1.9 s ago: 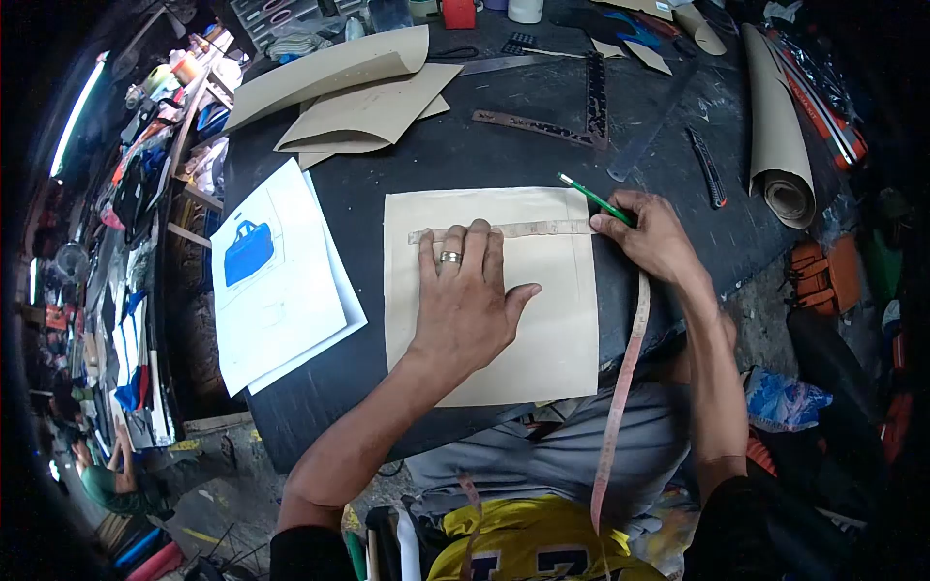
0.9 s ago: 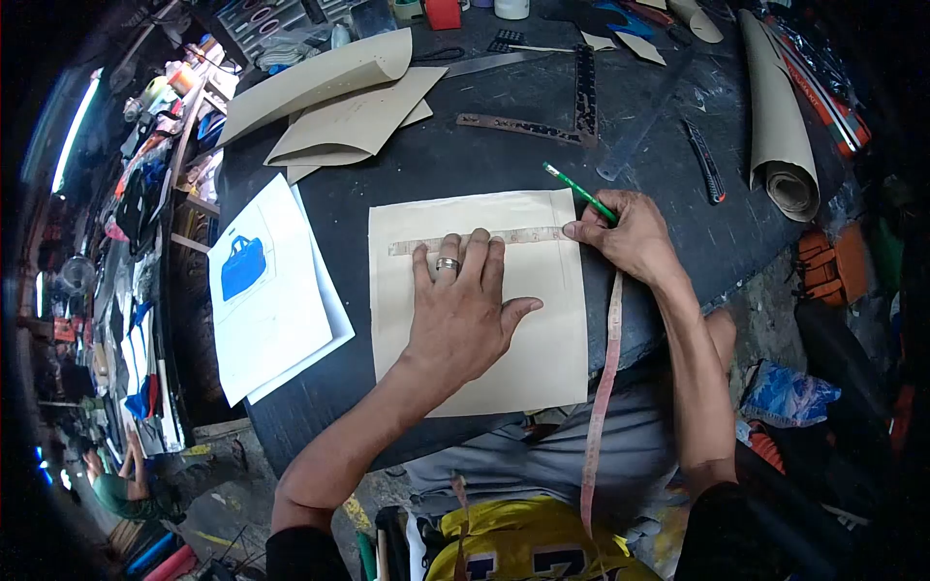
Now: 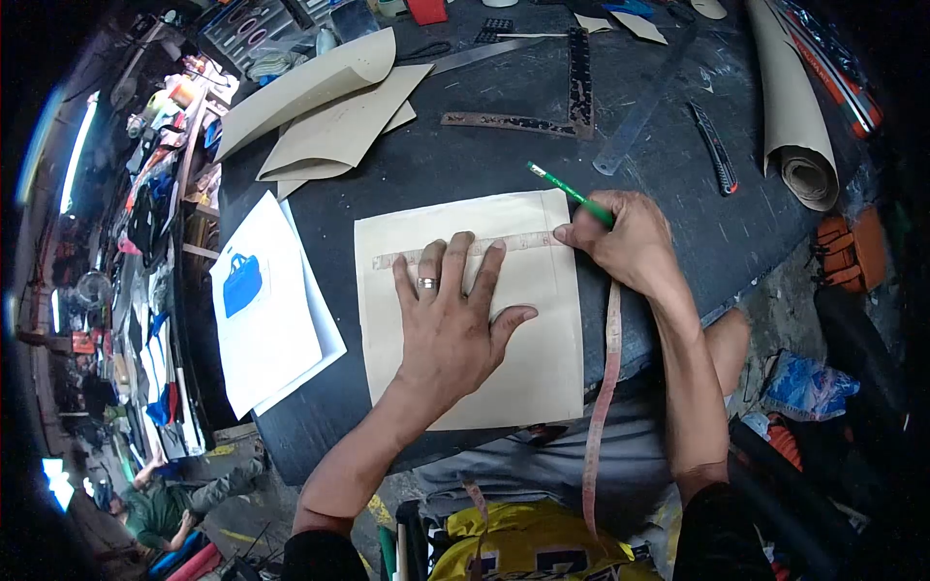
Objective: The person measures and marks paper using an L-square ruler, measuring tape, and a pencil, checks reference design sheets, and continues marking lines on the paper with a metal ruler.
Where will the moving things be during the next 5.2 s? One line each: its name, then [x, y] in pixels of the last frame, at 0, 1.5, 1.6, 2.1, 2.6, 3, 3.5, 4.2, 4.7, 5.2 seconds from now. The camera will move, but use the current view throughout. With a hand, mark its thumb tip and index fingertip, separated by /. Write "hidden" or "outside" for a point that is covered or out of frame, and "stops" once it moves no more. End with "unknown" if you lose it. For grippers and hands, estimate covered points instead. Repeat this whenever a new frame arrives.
green pencil: hidden [583, 202] [584, 201] [583, 202] [584, 202] [583, 202] [583, 201] [586, 200] [557, 134] [455, 185]
pink measuring tape: [542, 238] [543, 238] [544, 238] [543, 238] [542, 237] [543, 238] [543, 238] [539, 240] [528, 247] [551, 434]
left hand: [531, 311]/[497, 247] [543, 315]/[518, 245] stops

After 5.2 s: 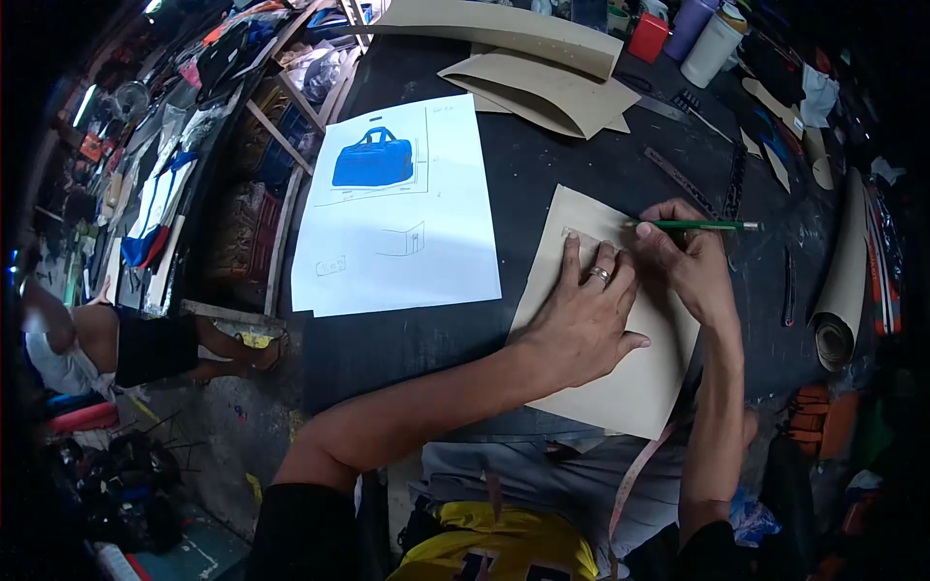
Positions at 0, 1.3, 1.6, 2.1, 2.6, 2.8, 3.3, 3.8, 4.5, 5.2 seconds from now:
green pencil: [695, 225] [637, 204] [636, 206] [685, 227] [708, 318] [712, 336] [712, 373] [713, 351] [693, 413] [685, 414]
pink measuring tape: [654, 444] [695, 292] [695, 292] [707, 298] [684, 287] [683, 301] [682, 336] [694, 325] [669, 392] [660, 394]
left hand: [641, 340]/[627, 269] [644, 340]/[627, 279] [647, 337]/[636, 281] [642, 338]/[626, 273] [643, 335]/[633, 271] [643, 345]/[632, 291] [614, 408]/[620, 326] [617, 380]/[631, 303] [597, 429]/[620, 371] [587, 437]/[613, 380]
right hand: [643, 214]/[643, 233] [585, 217]/[588, 225] [585, 216]/[587, 224] [633, 208]/[621, 206] [706, 296]/[709, 286] [706, 309]/[707, 306] [703, 343]/[705, 342] [708, 330]/[714, 326] [690, 394]/[699, 385] [676, 399]/[687, 388]

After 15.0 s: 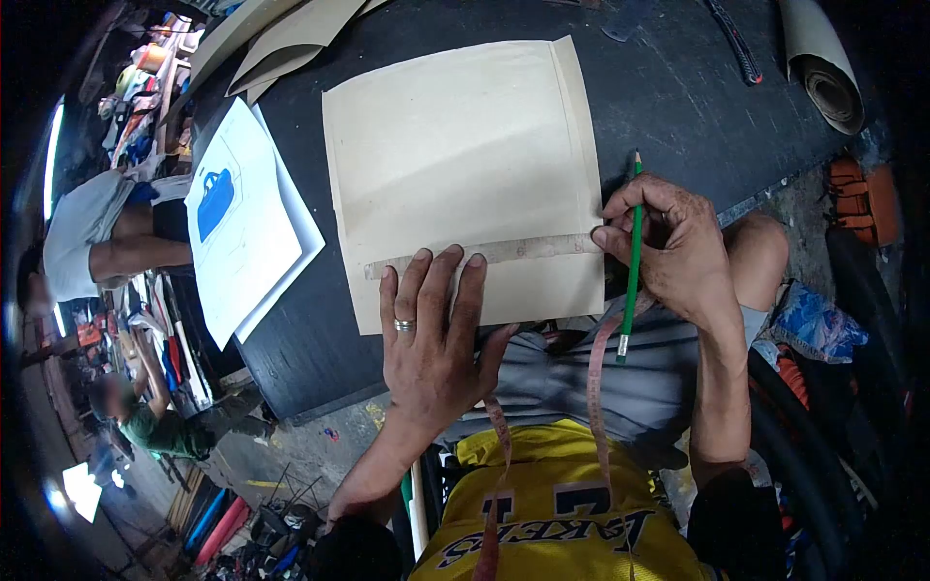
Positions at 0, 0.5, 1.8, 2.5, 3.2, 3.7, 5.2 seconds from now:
left hand: [506, 328]/[480, 259] [506, 328]/[481, 258] [502, 327]/[480, 260] [497, 328]/[477, 261] [520, 337]/[488, 254] [527, 344]/[485, 257] [519, 343]/[492, 257]

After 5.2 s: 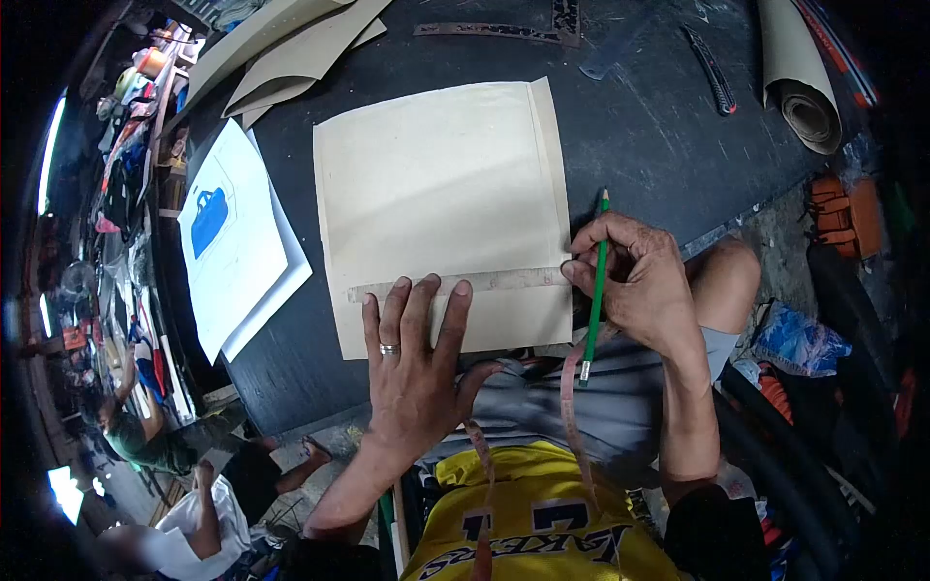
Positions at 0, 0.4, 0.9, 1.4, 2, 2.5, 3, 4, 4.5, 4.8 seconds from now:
green pencil: [599, 288] [598, 287] [595, 288] [621, 247] [334, 210] [342, 221] [346, 222] [360, 223] [508, 247] [579, 281]
pink measuring tape: [545, 276] [545, 276] [544, 276] [538, 273] [494, 389] [483, 381] [473, 381] [477, 381] [491, 378] [506, 277]
right hand: [568, 269]/[579, 256] [569, 269]/[580, 256] [568, 268]/[579, 254] [574, 217]/[575, 199] [316, 273]/[337, 275] [323, 279]/[341, 277] [323, 280]/[341, 278] [331, 282]/[348, 278] [444, 230]/[442, 225] [524, 261]/[529, 252]

